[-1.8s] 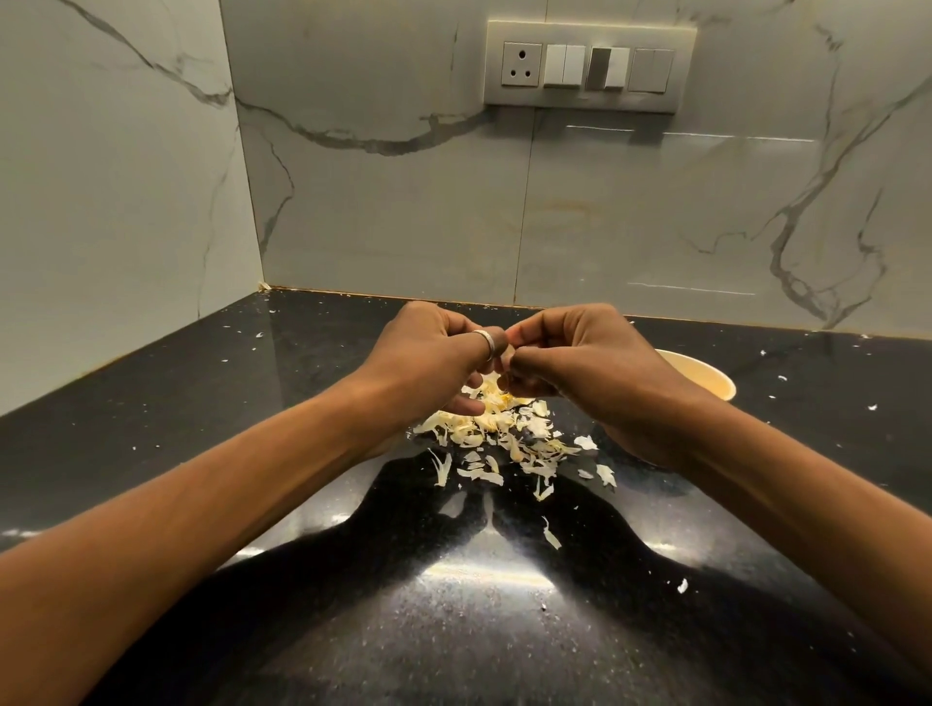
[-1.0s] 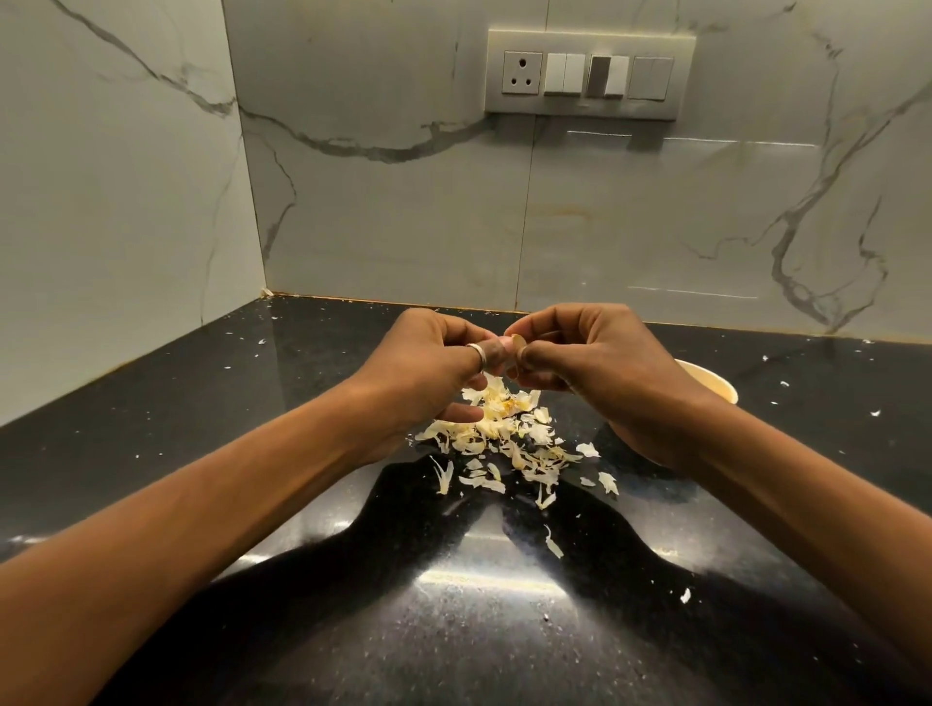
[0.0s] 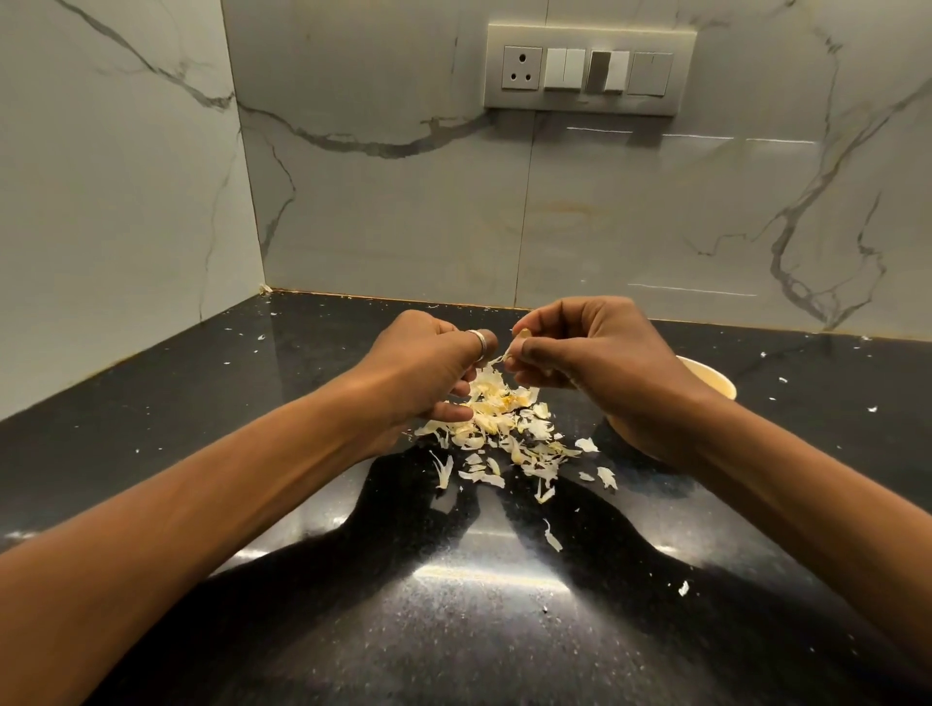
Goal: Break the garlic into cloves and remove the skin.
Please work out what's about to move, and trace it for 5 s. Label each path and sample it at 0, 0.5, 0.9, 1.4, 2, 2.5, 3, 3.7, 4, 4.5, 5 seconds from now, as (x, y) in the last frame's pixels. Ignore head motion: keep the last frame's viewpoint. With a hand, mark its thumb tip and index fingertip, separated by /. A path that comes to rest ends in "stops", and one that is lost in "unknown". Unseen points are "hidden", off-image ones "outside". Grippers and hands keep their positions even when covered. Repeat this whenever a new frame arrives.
small garlic clove: (521, 339) (523, 338) (512, 347) (511, 358) (508, 367) (510, 343) (513, 343) (507, 353) (504, 354) (508, 349) (514, 348)
left hand: (490, 337)/(488, 364) (508, 343)/(517, 343) (505, 345)/(509, 350) (506, 346)/(505, 352) (500, 349)/(501, 365) (498, 334)/(495, 359) (507, 339)/(508, 340) (504, 349)/(506, 359) (498, 354)/(502, 367) (501, 343)/(500, 356) (510, 345)/(508, 348)
right hand: (524, 348)/(518, 341) (527, 347)/(510, 335) (520, 359)/(502, 346) (516, 369)/(496, 355) (509, 374)/(490, 354) (519, 358)/(502, 343) (517, 357)/(510, 347) (519, 371)/(508, 358) (520, 376)/(506, 364) (513, 362)/(507, 355) (516, 365)/(512, 351)

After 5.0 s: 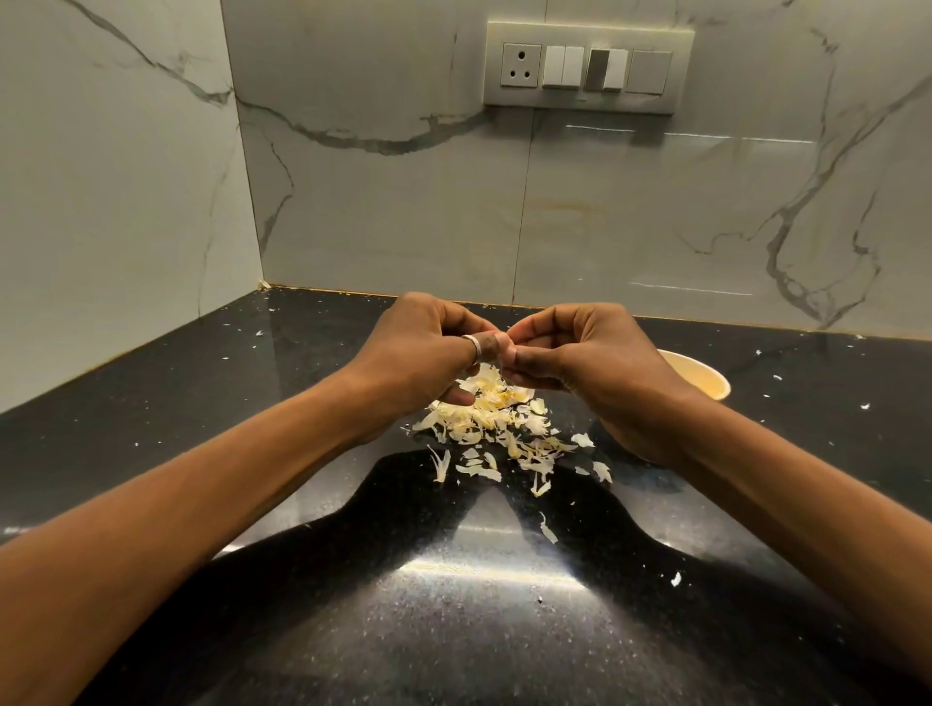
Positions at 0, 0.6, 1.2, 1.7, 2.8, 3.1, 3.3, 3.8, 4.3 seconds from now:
small garlic clove: (511, 344) (506, 334) (518, 327) (536, 315) (516, 337) (509, 343) stops
left hand: (507, 341)/(506, 344) (502, 330)/(501, 337) (512, 333)/(507, 336) (510, 350)/(489, 359) (505, 341)/(495, 342) (510, 340)/(500, 341) (497, 344)/(499, 350) stops
right hand: (513, 361)/(509, 347) (512, 349)/(508, 339) (521, 345)/(516, 337) (541, 332)/(533, 322) (518, 357)/(502, 351) (522, 346)/(504, 347) (522, 347)/(501, 345) (524, 347)/(503, 343) (520, 339)/(500, 337)

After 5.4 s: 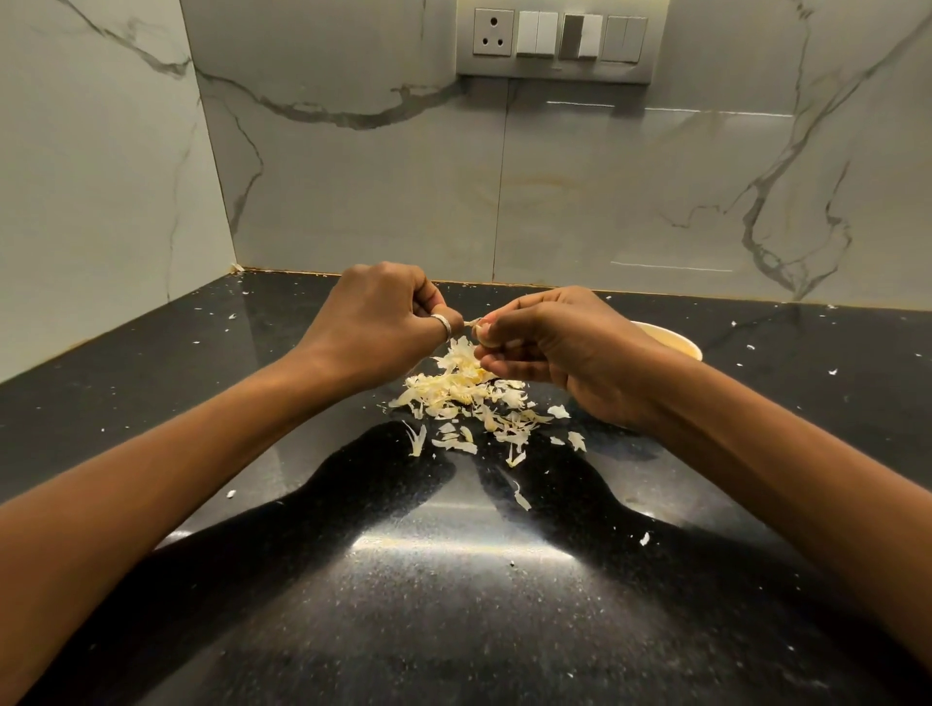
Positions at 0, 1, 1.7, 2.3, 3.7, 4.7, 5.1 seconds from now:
small garlic clove: (482, 330) (468, 342) (476, 326) (482, 324) (465, 321) (484, 329) (479, 325)
left hand: (457, 312)/(443, 320) (432, 316)/(417, 323) (477, 335)/(478, 325) (462, 317)/(469, 325) (448, 303)/(454, 317) (450, 328)/(454, 318) (477, 328)/(480, 308)
right hand: (487, 340)/(476, 340) (482, 346)/(471, 345) (495, 340)/(485, 334) (498, 328)/(489, 323) (481, 330)/(472, 322) (496, 348)/(482, 318) (487, 339)/(479, 318)

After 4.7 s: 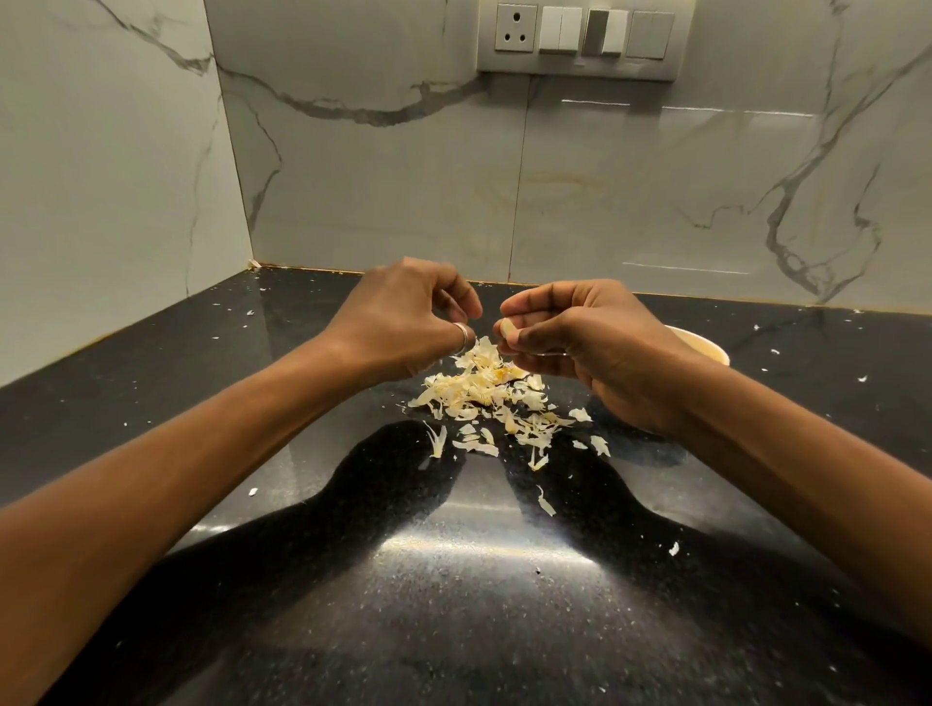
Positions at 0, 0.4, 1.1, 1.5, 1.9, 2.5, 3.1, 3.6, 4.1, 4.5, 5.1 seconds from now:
small garlic clove: (505, 329) (501, 325) (499, 317) (500, 320) (508, 323) (517, 302) (501, 308) (497, 310) (501, 311) stops
left hand: (471, 328)/(475, 317) (499, 329)/(502, 308) (496, 321)/(493, 306) (498, 326)/(495, 322) (499, 333)/(497, 333) (496, 350)/(500, 343) (503, 316)/(502, 325) (509, 311)/(496, 323) (497, 304)/(491, 320) (486, 288)/(485, 312) (504, 319)/(505, 311)
right hand: (518, 349)/(504, 318) (509, 339)/(501, 318) (509, 333)/(497, 316) (510, 332)/(496, 318) (510, 334)/(502, 317) (524, 304)/(519, 293) (512, 320)/(504, 296) (508, 324)/(498, 302) (507, 319)/(501, 303) (504, 325)/(498, 304) (510, 334)/(506, 308)

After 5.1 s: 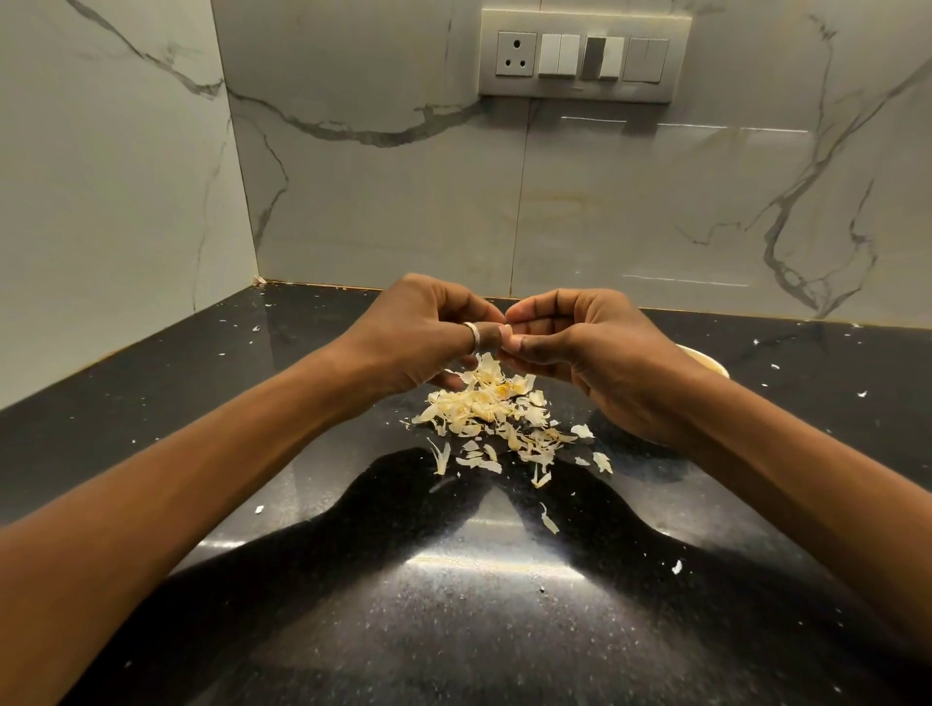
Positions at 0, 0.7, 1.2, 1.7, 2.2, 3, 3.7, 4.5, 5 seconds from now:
left hand: (506, 337)/(507, 329) (503, 339)/(498, 344) (498, 345)/(496, 344) (496, 333)/(499, 336) (513, 335)/(501, 341) (507, 339)/(501, 347) (496, 327)/(497, 330) (495, 333)/(495, 338) (490, 329)/(495, 339)
right hand: (512, 351)/(507, 326) (511, 360)/(506, 338) (510, 363)/(505, 333) (521, 347)/(512, 325) (513, 341)/(509, 326) (516, 330)/(517, 330) (513, 338)/(516, 322) (514, 345)/(503, 330) (519, 338)/(508, 326)

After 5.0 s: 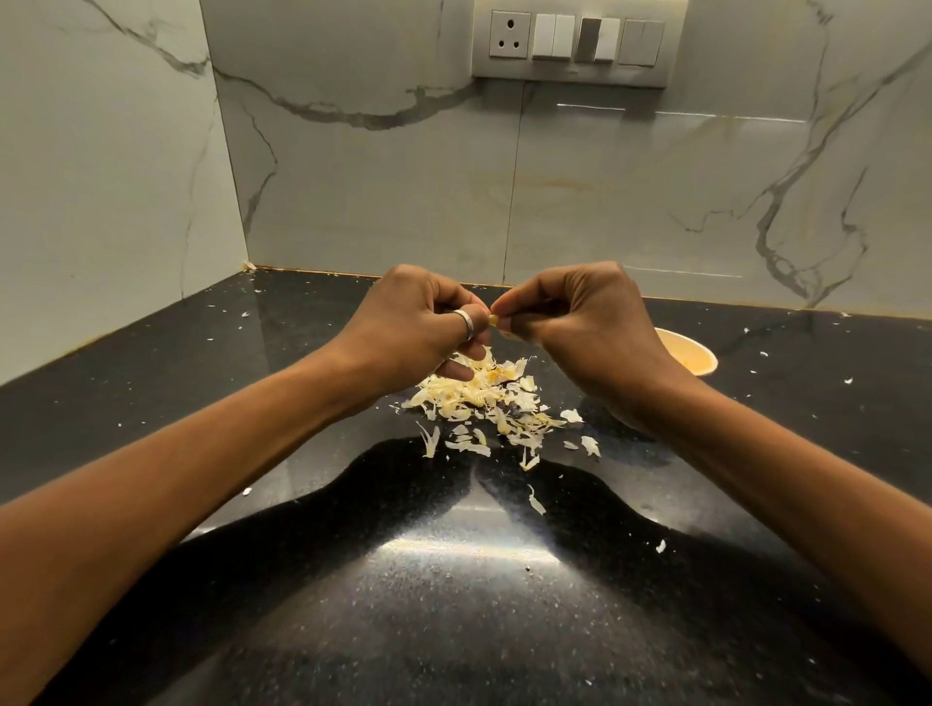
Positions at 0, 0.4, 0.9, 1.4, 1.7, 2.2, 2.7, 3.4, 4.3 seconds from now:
small garlic clove: (494, 319) (492, 311) (496, 316) (505, 296) (506, 300) (500, 302) (507, 308) hidden hidden
left hand: (481, 314)/(485, 324) (475, 301)/(485, 316) (471, 298)/(479, 315) (456, 299)/(453, 326) (480, 301)/(481, 295) (493, 308)/(493, 312) (486, 316)/(490, 331) (466, 347)/(464, 346) (443, 320)/(461, 324)
right hand: (509, 323)/(498, 311) (502, 319)/(498, 300) (499, 329)/(497, 314) (510, 311)/(509, 295) (510, 316)/(508, 307) (508, 321)/(496, 307) (508, 316)/(502, 309) (640, 293)/(615, 296) (489, 390)/(466, 379)

